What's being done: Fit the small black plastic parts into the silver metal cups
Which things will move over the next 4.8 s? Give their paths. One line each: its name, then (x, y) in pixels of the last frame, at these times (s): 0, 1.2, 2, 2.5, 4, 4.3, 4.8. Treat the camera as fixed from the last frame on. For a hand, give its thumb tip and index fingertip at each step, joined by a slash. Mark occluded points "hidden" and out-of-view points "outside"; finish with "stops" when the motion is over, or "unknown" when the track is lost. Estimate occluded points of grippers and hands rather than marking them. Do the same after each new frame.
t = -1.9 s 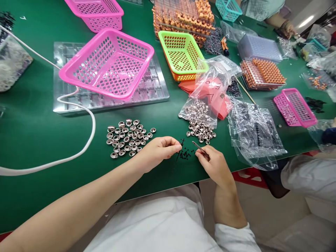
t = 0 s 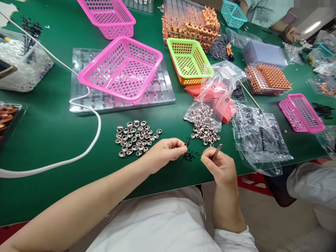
metal tweezers: (216, 153) (205, 155) (204, 151) (204, 150) (223, 157) (206, 155) (207, 153)
left hand: (190, 149)/(183, 152) (190, 148)/(183, 152) (192, 153)/(186, 156) (193, 156)/(188, 158) (188, 149)/(183, 151) stops
right hand: (202, 156)/(204, 163) (203, 158)/(202, 162) (191, 156)/(192, 161) (192, 156)/(192, 158) (212, 156)/(211, 161) (204, 157)/(203, 161) (204, 157)/(203, 161)

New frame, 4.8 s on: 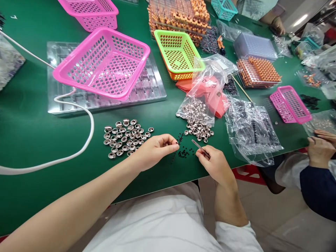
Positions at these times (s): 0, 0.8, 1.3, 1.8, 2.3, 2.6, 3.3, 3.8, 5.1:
metal tweezers: (201, 148) (213, 146) (204, 152) (209, 143) (204, 145) (202, 148) (203, 150) (216, 152) (204, 152)
black plastic sprue with small parts: (177, 146) (174, 153) (180, 159) (177, 137) (184, 145) (187, 150) (185, 155) (179, 147) (181, 146)
left hand: (182, 145)/(175, 149) (186, 157)/(180, 158) (185, 164)/(182, 167) (184, 151)/(181, 145) (186, 157)/(181, 154) (189, 162)/(183, 159) (188, 157)/(182, 159) (185, 149)/(177, 154) (183, 147)/(178, 151)
right hand: (198, 152)/(198, 157) (204, 150)/(201, 144) (193, 159)/(197, 163) (197, 145)/(196, 152) (192, 150)/(191, 150) (189, 154)/(190, 157) (188, 156)/(188, 158) (192, 164)/(193, 167) (201, 155)/(200, 160)

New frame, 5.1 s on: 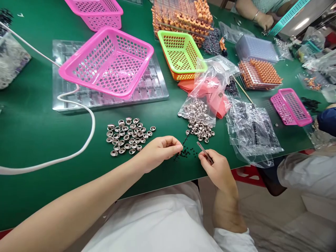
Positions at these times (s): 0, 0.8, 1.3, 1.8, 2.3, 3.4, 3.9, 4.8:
metal tweezers: (205, 152) (199, 148) (198, 147) (221, 151) (202, 151) (198, 147) (198, 144) (204, 152)
black plastic sprue with small parts: (182, 145) (186, 144) (187, 142) (181, 137) (182, 138) (186, 137) (187, 141) (183, 135)
right hand: (201, 155)/(200, 160) (186, 154)/(187, 156) (186, 155)/(187, 157) (208, 153)/(208, 157) (199, 156)/(201, 162) (185, 151)/(185, 155) (186, 151)/(186, 154) (200, 155)/(200, 160)

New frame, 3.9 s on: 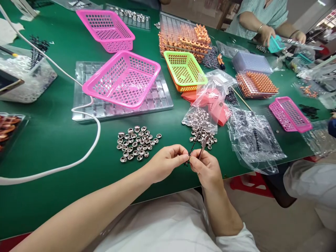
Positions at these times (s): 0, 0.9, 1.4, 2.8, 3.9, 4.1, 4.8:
metal tweezers: (202, 150) (207, 158) (207, 158) (198, 148) (218, 151) (208, 155) (208, 154)
black plastic sprue with small parts: (192, 147) (188, 142) (187, 140) (191, 141) (183, 136) stops
left hand: (192, 157)/(187, 160) (187, 149)/(182, 153) (187, 149)/(182, 153) (192, 152)/(185, 156) (182, 144)/(180, 149) stops
right hand: (191, 157)/(191, 160) (204, 162)/(204, 166) (205, 161)/(205, 168) (189, 157)/(188, 160) (211, 154)/(212, 159) (206, 158)/(207, 164) (206, 158)/(207, 164)

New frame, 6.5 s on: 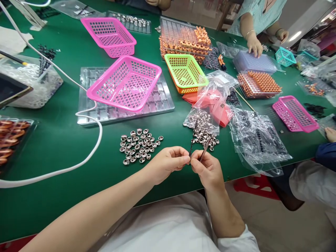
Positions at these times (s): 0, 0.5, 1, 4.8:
metal tweezers: (204, 151) (225, 154) (210, 154) (230, 160)
black plastic sprue with small parts: (193, 139) (184, 132) (192, 136) hidden
left hand: (193, 159)/(186, 160) (189, 148)/(181, 152) (191, 154)/(185, 156) (116, 190)/(119, 184)
right hand: (192, 159)/(192, 163) (207, 161)/(207, 167) (207, 157)/(208, 162) (223, 157)/(224, 153)

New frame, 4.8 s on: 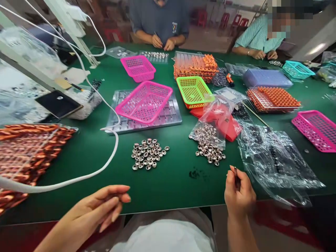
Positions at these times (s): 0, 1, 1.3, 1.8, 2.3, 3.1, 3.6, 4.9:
metal tweezers: (236, 178) (230, 171) (230, 174) (221, 169) (219, 168) (217, 176) (212, 176) (217, 171)
left hand: (123, 191)/(127, 187) (189, 164)/(189, 161) (189, 165)/(191, 164) (189, 169)/(191, 166) (189, 166)/(191, 164) (190, 173)/(187, 170) (191, 173)/(188, 169) (187, 160)/(188, 160)
right hand: (229, 173)/(230, 169) (220, 171)/(221, 167) (218, 172)/(218, 168) (206, 168)/(207, 163) (205, 168)/(205, 164) (201, 175)/(202, 168) (197, 174)/(197, 169) (203, 170)/(201, 167)

